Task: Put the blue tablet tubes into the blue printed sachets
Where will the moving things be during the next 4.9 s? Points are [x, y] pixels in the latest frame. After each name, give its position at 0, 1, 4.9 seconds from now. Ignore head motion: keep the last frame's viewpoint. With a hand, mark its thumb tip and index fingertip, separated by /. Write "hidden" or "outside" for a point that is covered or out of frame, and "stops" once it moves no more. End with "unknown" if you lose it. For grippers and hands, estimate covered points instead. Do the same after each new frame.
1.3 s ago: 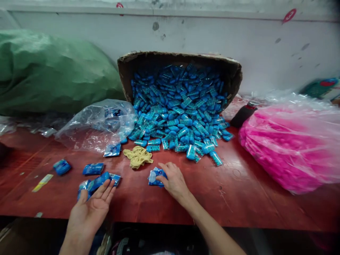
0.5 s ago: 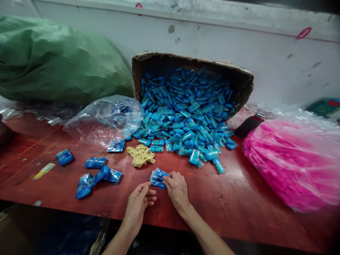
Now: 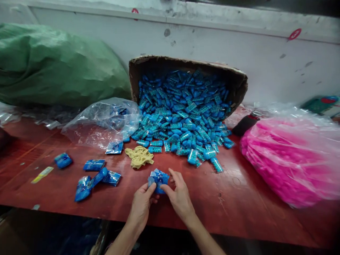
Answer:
blue printed sachet: [158, 183] [168, 178] [174, 185]
left hand: [157, 184]/[158, 184] [168, 180]/[163, 177] [173, 189]/[167, 188]
right hand: [163, 186]/[163, 174] [167, 180]/[170, 184] [228, 159]/[224, 155]

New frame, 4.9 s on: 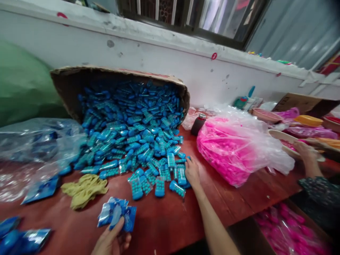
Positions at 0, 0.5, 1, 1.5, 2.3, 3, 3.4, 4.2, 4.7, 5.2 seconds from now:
blue printed sachet: [123, 217] [89, 236] [76, 238] [96, 231] [100, 234] [101, 229] [100, 228] [90, 234] [87, 237] [92, 239]
blue tablet tube: [137, 188] [137, 188] [137, 188] [137, 188] [137, 188] [132, 202] [122, 226] [117, 229] [118, 229] [117, 234]
left hand: [129, 218]/[124, 220] [92, 233]/[89, 241] [79, 239]/[83, 240] [99, 231]/[102, 230] [99, 235]/[103, 238] [93, 234]/[94, 242] [92, 231]/[94, 240] [84, 234]/[89, 238] [82, 236]/[86, 242] [87, 234]/[93, 235]
right hand: [188, 161]/[186, 157] [103, 197]/[103, 187] [88, 225]/[92, 220] [101, 226]/[105, 232] [112, 217]/[112, 231] [132, 211]/[131, 200] [118, 238]/[112, 225] [117, 240]/[106, 229] [118, 240]/[107, 229] [115, 245]/[106, 232]

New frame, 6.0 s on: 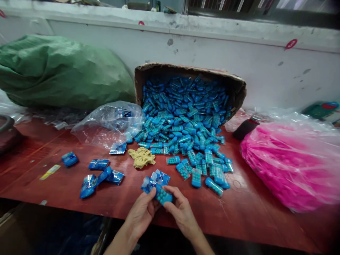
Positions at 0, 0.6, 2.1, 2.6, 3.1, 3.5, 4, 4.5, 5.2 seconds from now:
blue printed sachet: [149, 186] [152, 186] [164, 199] [162, 196] [165, 200] [164, 201] [142, 191] [105, 187] [105, 187]
blue tablet tube: [164, 196] [164, 203] [170, 202] [169, 198] hidden hidden hidden hidden hidden
left hand: [158, 189]/[161, 189] [160, 187]/[162, 187] [170, 198]/[174, 201] [168, 195]/[174, 195] [167, 195]/[171, 192] [168, 200]/[172, 195] [149, 189]/[149, 186] [133, 178]/[133, 166] [141, 170]/[140, 160]
right hand: [164, 204]/[162, 189] [163, 213]/[163, 192] [167, 213]/[167, 191] [170, 205]/[168, 197] [170, 208]/[170, 190] [171, 213]/[169, 190] [168, 206]/[166, 189] [152, 177]/[154, 162] [162, 183]/[160, 177]

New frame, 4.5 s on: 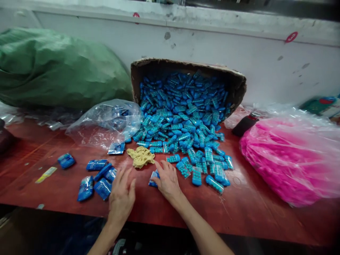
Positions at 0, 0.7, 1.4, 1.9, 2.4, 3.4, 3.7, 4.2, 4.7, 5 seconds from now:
blue printed sachet: [155, 179] [157, 180] [158, 183] [159, 185] [159, 184] [160, 187] [161, 189] [161, 189] [159, 184] [158, 185]
blue tablet tube: [183, 169] [183, 169] [183, 169] [183, 169] [183, 169] [180, 169] [181, 172] [181, 172] [182, 170] [177, 182]
left hand: [132, 179]/[131, 167] [140, 170]/[138, 160] [157, 185]/[159, 183] [161, 185]/[161, 186] [162, 183]/[163, 185] [157, 188]/[157, 192] [159, 187]/[159, 191] [161, 189]/[161, 194] [155, 189]/[156, 193] [156, 188]/[158, 191]
right hand: [151, 176]/[154, 162] [162, 182]/[160, 177] [163, 187]/[163, 177] [163, 186]/[164, 192] [167, 185]/[166, 193] [179, 170]/[179, 166] [170, 178]/[170, 167] [167, 182]/[165, 176] [179, 169]/[179, 160] [180, 180]/[181, 170]

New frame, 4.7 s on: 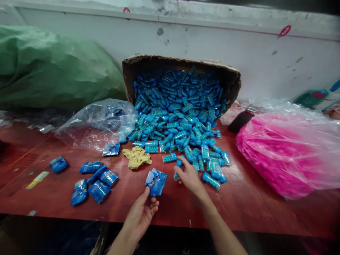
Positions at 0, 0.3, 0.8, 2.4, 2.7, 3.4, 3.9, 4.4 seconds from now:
blue printed sachet: [156, 184] [155, 185] [155, 186] [143, 177] stops
blue tablet tube: [178, 169] [173, 181] [172, 184] [152, 180] stops
right hand: [175, 168]/[175, 159] [176, 179]/[177, 169] [176, 184]/[179, 171] [212, 197]/[205, 180] [207, 196]/[199, 179] [216, 242]/[204, 253] [187, 219]/[181, 216] outside/[158, 251]

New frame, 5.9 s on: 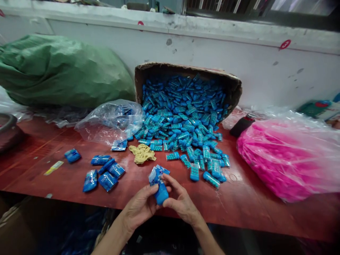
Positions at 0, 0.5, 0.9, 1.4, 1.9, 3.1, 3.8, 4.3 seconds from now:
blue printed sachet: [158, 187] [160, 189] [158, 190] [161, 196] [158, 194] [80, 171] stops
left hand: [159, 186]/[164, 181] [165, 190]/[169, 190] [159, 185]/[163, 186] [162, 190]/[166, 187] [159, 191]/[162, 189] [147, 182]/[148, 181] [152, 180]/[150, 180] [152, 181]/[151, 180]
right hand: [162, 204]/[163, 176] [166, 199]/[164, 182] [167, 199]/[167, 184] [166, 207]/[166, 183] [165, 203]/[163, 185] [162, 175]/[162, 176] stops

